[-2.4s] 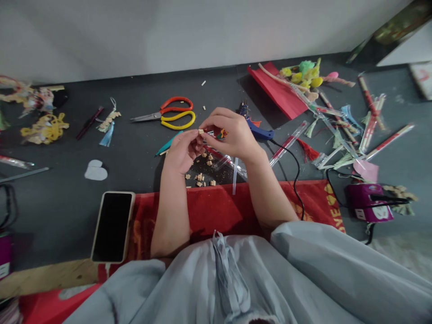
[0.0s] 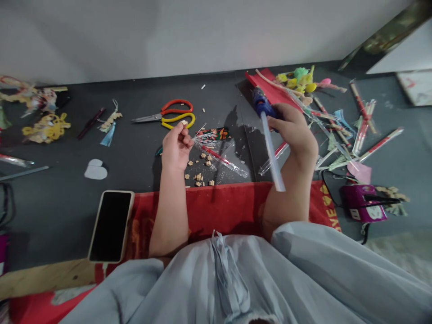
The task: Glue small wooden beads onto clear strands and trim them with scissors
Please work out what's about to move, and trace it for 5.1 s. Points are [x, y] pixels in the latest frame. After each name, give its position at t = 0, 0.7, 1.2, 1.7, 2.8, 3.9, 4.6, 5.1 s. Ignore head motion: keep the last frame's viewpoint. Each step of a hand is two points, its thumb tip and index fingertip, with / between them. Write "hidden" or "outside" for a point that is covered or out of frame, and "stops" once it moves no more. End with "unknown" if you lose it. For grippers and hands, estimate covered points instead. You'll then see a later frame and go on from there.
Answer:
blue hot glue gun: [263, 104] [245, 106] [235, 111] [234, 113] [238, 111] [239, 110] [242, 110] [252, 118]
small wooden bead piece: [184, 123] [188, 124] [191, 125] [192, 127] [194, 126] [194, 126] [195, 126] [190, 125]
left hand: [183, 118]/[185, 125] [187, 122]/[189, 126] [191, 125]/[191, 131] [193, 124]/[189, 136] [193, 124]/[190, 136] [195, 125]/[191, 135] [195, 125]/[192, 132] [190, 121]/[190, 128]
right hand: [264, 120]/[262, 117] [244, 123]/[238, 129] [237, 124]/[236, 138] [235, 125]/[236, 139] [239, 124]/[239, 137] [239, 125]/[239, 137] [240, 124]/[241, 136] [262, 131]/[256, 116]

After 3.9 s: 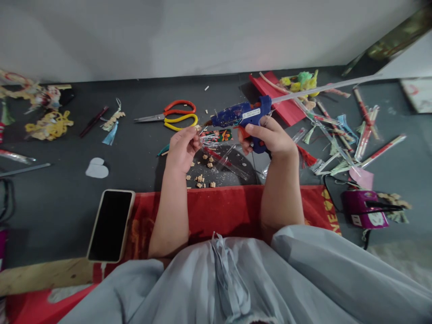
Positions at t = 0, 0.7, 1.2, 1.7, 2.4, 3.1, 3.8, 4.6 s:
blue hot glue gun: [245, 113] [248, 113] [255, 121] [245, 129] [266, 137] stops
small wooden bead piece: [198, 127] [199, 127] [194, 126] [192, 124] [187, 123] [196, 127] [212, 137] [208, 134]
small wooden bead: hidden hidden hidden hidden hidden [217, 142] [217, 135] [210, 135]
left hand: [198, 126]/[194, 136] [199, 126]/[196, 133] [193, 122]/[193, 129] [190, 119]/[191, 126] [183, 121]/[187, 125] [194, 124]/[194, 130] [214, 137]/[209, 137] [210, 132]/[207, 136]
right hand: [244, 127]/[243, 139] [244, 127]/[244, 139] [265, 134]/[259, 119] [253, 136]/[246, 128] [208, 173]/[201, 170] [223, 148]/[220, 145] [220, 136]/[219, 128] [213, 140]/[223, 130]

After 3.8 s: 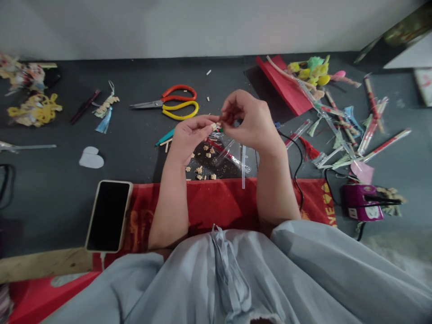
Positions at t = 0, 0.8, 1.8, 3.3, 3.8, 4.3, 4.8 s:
small wooden bead piece: [214, 126] [209, 122] [209, 123] [208, 119] stops
small wooden bead: [219, 124] [212, 123] [211, 124] [210, 120] stops
left hand: [216, 126]/[211, 126] [211, 120]/[208, 125] [212, 119]/[208, 126] [211, 120]/[203, 121] stops
right hand: [222, 125]/[222, 116] [214, 129]/[226, 118] [215, 125]/[226, 121] [206, 122]/[212, 122] [209, 123]/[212, 124] [210, 122]/[213, 125] [210, 118]/[214, 120]

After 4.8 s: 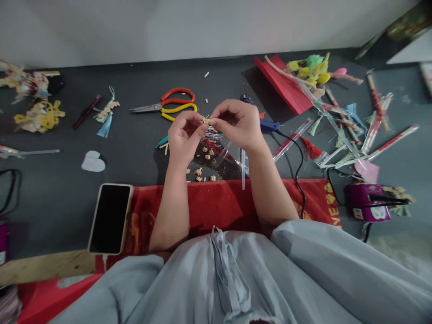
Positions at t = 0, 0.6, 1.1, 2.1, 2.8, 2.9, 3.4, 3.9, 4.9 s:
left hand: [210, 124]/[203, 120] [207, 121]/[204, 123] [209, 124]/[204, 122] [202, 113]/[199, 127] [206, 120]/[200, 120] stops
right hand: [207, 121]/[212, 122] [209, 120]/[210, 123] [208, 122]/[211, 124] [214, 104]/[217, 123] [202, 124]/[208, 118] [203, 122]/[209, 119] [206, 123]/[208, 122] [205, 125]/[209, 122] [208, 121]/[206, 121]

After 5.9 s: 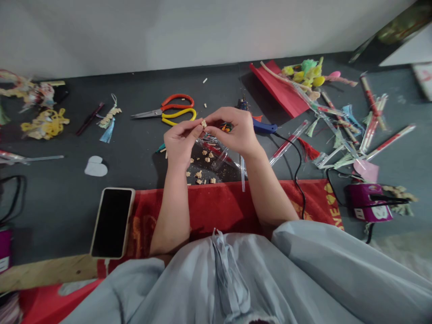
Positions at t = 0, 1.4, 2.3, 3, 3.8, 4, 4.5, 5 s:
blue hot glue gun: [257, 126] [257, 126] [246, 120] [250, 94] [234, 106] stops
small wooden bead piece: [204, 123] [205, 126] [199, 124] [192, 120] stops
left hand: [203, 126]/[200, 121] [204, 126]/[204, 128] [197, 122]/[197, 125] [191, 119]/[191, 124] [191, 119]/[192, 125] [192, 119]/[192, 126] stops
right hand: [205, 127]/[203, 126] [211, 130]/[207, 127] [255, 130]/[253, 118] [250, 115]/[244, 117] [237, 116]/[236, 135] stops

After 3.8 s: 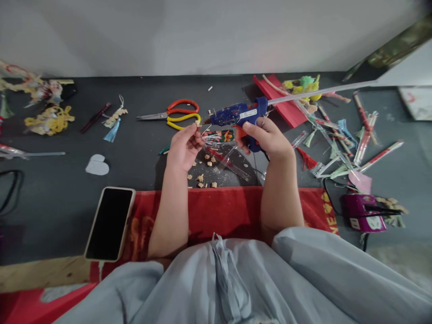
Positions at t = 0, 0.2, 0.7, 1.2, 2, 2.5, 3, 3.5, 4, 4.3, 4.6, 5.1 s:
blue hot glue gun: [242, 113] [241, 113] [240, 115] [240, 114] [243, 113] [240, 115] [241, 114] [244, 115] [251, 112] [255, 110] [268, 108] [246, 131]
right hand: [243, 123]/[241, 141] [242, 123]/[239, 140] [243, 124]/[241, 140] [243, 123]/[241, 140] [244, 124]/[242, 140] [241, 126]/[242, 143] [241, 126]/[242, 140] [243, 125]/[243, 141] [249, 123]/[246, 137] [250, 123]/[247, 135] [257, 125]/[258, 125] [268, 141]/[256, 126]

